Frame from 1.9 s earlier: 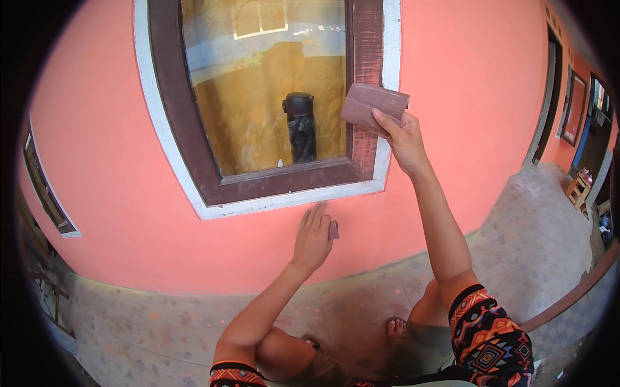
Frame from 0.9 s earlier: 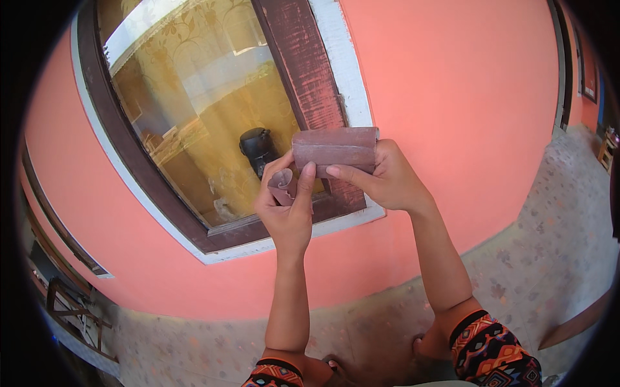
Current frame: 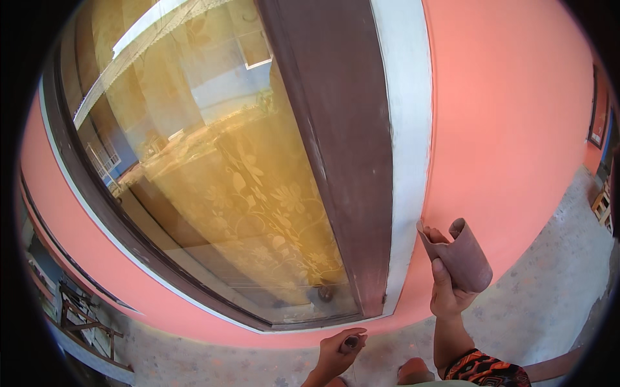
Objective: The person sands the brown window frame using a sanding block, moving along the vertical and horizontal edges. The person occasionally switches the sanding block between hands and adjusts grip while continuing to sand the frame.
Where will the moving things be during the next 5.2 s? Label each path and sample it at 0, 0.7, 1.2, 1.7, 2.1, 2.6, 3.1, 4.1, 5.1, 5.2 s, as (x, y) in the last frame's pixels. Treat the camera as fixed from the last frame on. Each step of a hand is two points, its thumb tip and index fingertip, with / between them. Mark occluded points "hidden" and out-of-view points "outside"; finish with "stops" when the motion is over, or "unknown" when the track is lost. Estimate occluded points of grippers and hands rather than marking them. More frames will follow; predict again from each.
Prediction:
large curled sandpaper sheet: (459, 257) (417, 86) (363, 35) (346, 54) (356, 179) (389, 202) (425, 133) (391, 122) (367, 98) (365, 91)
small sandpaper roll: (350, 343) (273, 357) (279, 326) (313, 328) (318, 323) (310, 298) (357, 295) (391, 298) (375, 309) (374, 312)
left hand: (365, 339)/(364, 329) (297, 358)/(297, 343) (304, 328)/(304, 319) (347, 326)/(345, 314) (349, 317)/(346, 311) (341, 287)/(339, 281) (389, 276)/(391, 254) (389, 288)/(396, 259) (380, 295)/(398, 273) (379, 298)/(397, 276)
right hand: (431, 263)/(438, 240) (384, 113)/(376, 59) (356, 63)/outside (337, 91)/(323, 9) (325, 159)/(321, 106) (344, 194)/(353, 122) (405, 148)/(398, 58) (384, 150)/(364, 68) (359, 137)/(352, 65) (355, 128)/(350, 57)

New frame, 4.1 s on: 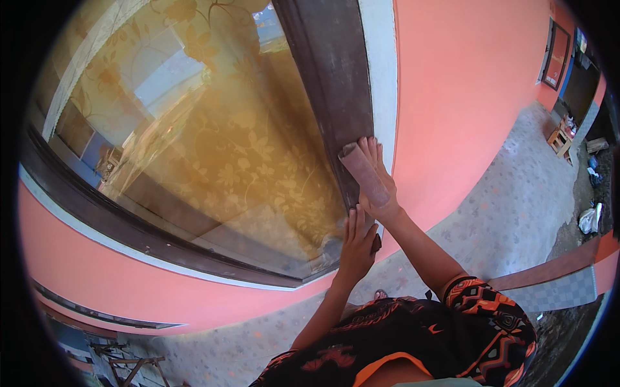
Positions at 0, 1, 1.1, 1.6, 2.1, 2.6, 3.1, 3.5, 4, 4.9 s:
large curled sandpaper sheet: (364, 174) (351, 163) (350, 161) (352, 154) (345, 158) (348, 160) (346, 173) (359, 197) (370, 197) (366, 201)
small sandpaper roll: (376, 243) (370, 251) (370, 252) (372, 247) (366, 250) (357, 247) (313, 235) (307, 212) (333, 232) (282, 226)
left hand: (374, 238)/(373, 222) (370, 243)/(376, 231) (370, 245)/(376, 232) (371, 241)/(378, 224) (369, 243)/(374, 227) (366, 241)/(366, 232) (330, 226)/(325, 230) (326, 197)/(319, 206) (344, 221)/(339, 208) (295, 208)/(291, 219)
right hand: (361, 182)/(350, 151) (348, 178)/(344, 151) (346, 175)/(342, 147) (347, 166)/(345, 132) (343, 170)/(337, 137) (350, 170)/(338, 138) (352, 182)/(337, 151) (361, 200)/(348, 175) (369, 200)/(358, 176) (365, 199)/(351, 175)

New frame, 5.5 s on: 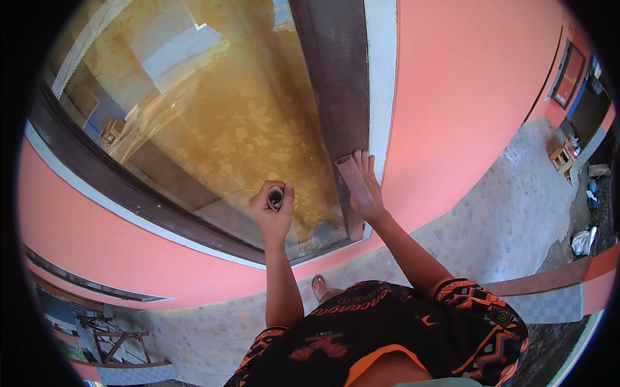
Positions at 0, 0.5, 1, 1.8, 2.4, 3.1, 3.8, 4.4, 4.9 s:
large curled sandpaper sheet: (354, 180) (351, 179) (353, 180) (366, 109) (333, 171) (345, 167) (355, 180) (362, 183) (354, 142)
small sandpaper roll: (275, 198) (276, 197) (276, 197) (274, 199) (283, 193) (310, 201) (308, 202) (318, 212) (275, 201)
left hand: (289, 183)/(285, 194) (290, 182)/(286, 194) (292, 183)/(287, 193) (287, 184)/(283, 198) (310, 183)/(304, 175) (339, 190)/(309, 161) (337, 195)/(314, 168) (344, 214)/(317, 170) (298, 193)/(286, 174)
right hand: (351, 183)/(345, 158) (348, 179)/(343, 153) (352, 178)/(343, 150) (344, 137)/(360, 123) (354, 186)/(344, 169) (356, 200)/(346, 182) (366, 199)/(360, 177) (369, 188)/(367, 163) (333, 159)/(344, 127)

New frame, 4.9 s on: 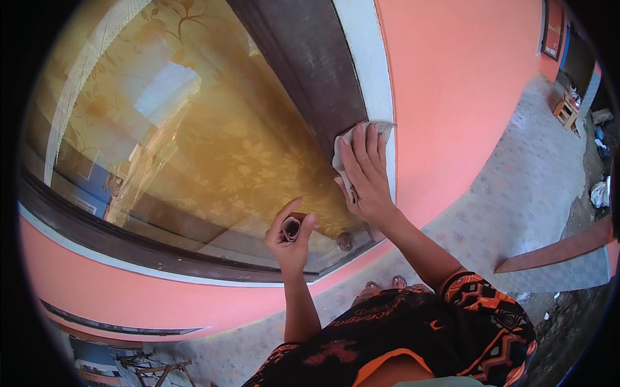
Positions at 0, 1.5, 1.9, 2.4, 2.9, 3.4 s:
large curled sandpaper sheet: (358, 155) (371, 161) (372, 171) (371, 178) (371, 184) (370, 165)
small sandpaper roll: (292, 228) (351, 205) (341, 203) (340, 216) (349, 217) (286, 236)
left hand: (312, 216)/(297, 199) (369, 195)/(362, 187) (354, 191)/(352, 186) (353, 204)/(348, 199) (365, 209)/(362, 205) (303, 221)/(302, 220)
right hand: (341, 176)/(345, 142) (368, 200)/(364, 146) (376, 173)/(379, 172) (348, 200)/(369, 174) (361, 194)/(370, 165) (351, 165)/(364, 164)

